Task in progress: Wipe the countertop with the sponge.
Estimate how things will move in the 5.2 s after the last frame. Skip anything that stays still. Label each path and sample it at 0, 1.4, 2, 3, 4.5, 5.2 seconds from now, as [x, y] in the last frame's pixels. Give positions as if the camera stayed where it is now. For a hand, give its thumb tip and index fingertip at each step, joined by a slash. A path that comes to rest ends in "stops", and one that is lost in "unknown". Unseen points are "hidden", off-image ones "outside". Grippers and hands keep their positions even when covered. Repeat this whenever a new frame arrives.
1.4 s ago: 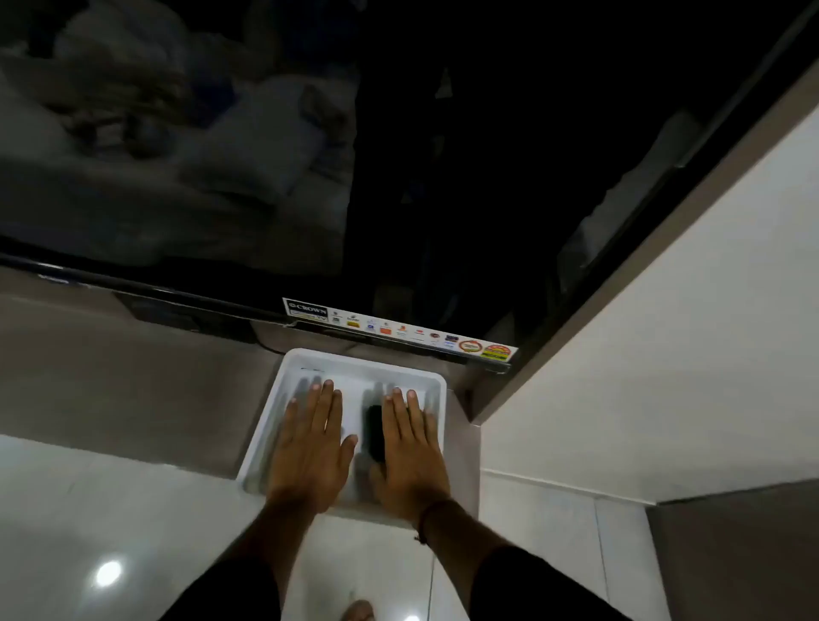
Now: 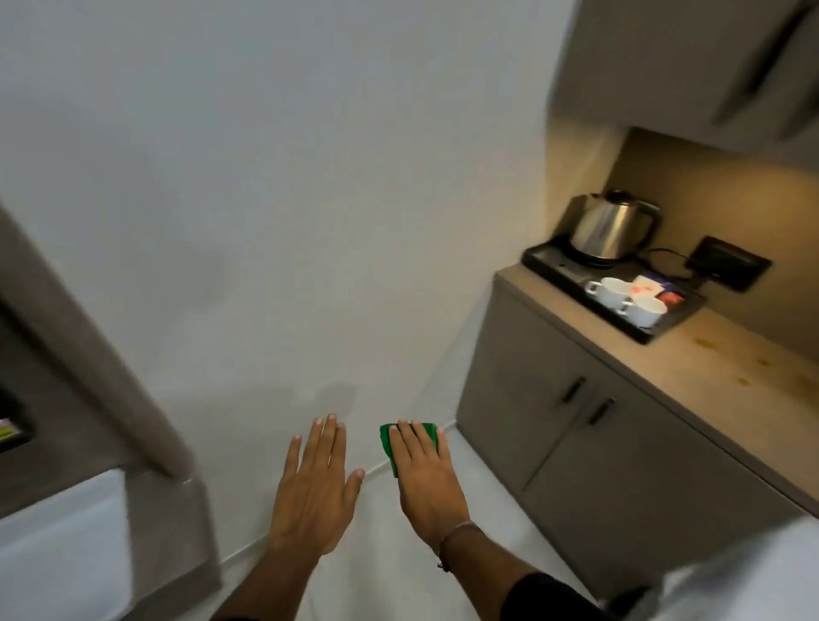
green sponge: [406, 443] [789, 421] [804, 414] [814, 377] [735, 345] [763, 380]
left hand: [361, 469]/[338, 429] [721, 388]/[718, 363] stops
right hand: [415, 468]/[399, 421] [764, 420]/[791, 403] [797, 422]/[803, 395] [806, 384]/[811, 367] [731, 349]/[726, 329] [765, 392]/[751, 367]

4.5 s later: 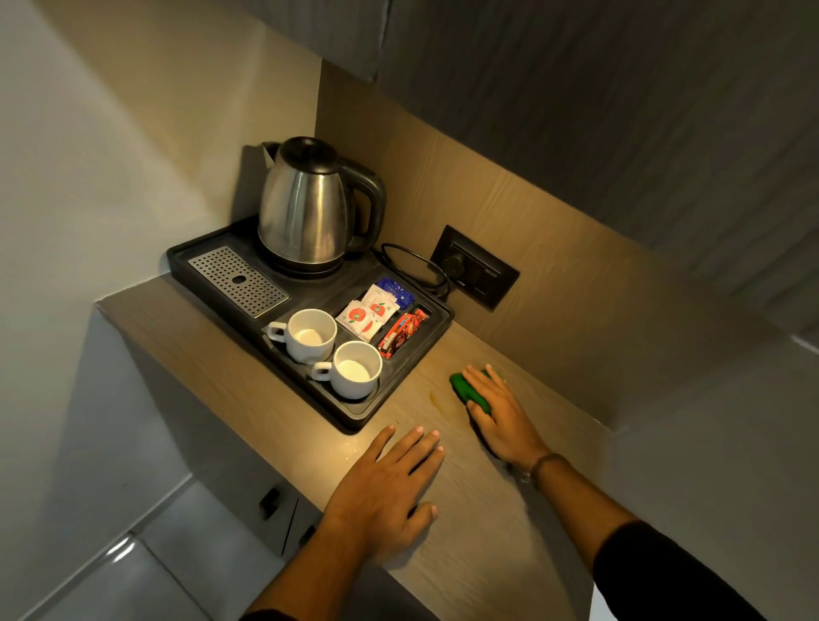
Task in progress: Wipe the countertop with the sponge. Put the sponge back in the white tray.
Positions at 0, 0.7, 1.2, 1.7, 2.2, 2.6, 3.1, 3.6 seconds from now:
green sponge: [470, 392] [493, 459] [508, 508] [523, 525] [482, 578] outside hidden hidden
left hand: [439, 502]/[443, 443] [439, 503]/[443, 444] [437, 502]/[441, 443] [437, 506]/[442, 447] outside/[280, 549] outside unknown
right hand: [465, 399]/[461, 367] [495, 478]/[482, 439] [513, 519]/[512, 471] [510, 537]/[529, 492] [453, 606]/[471, 542] outside unknown

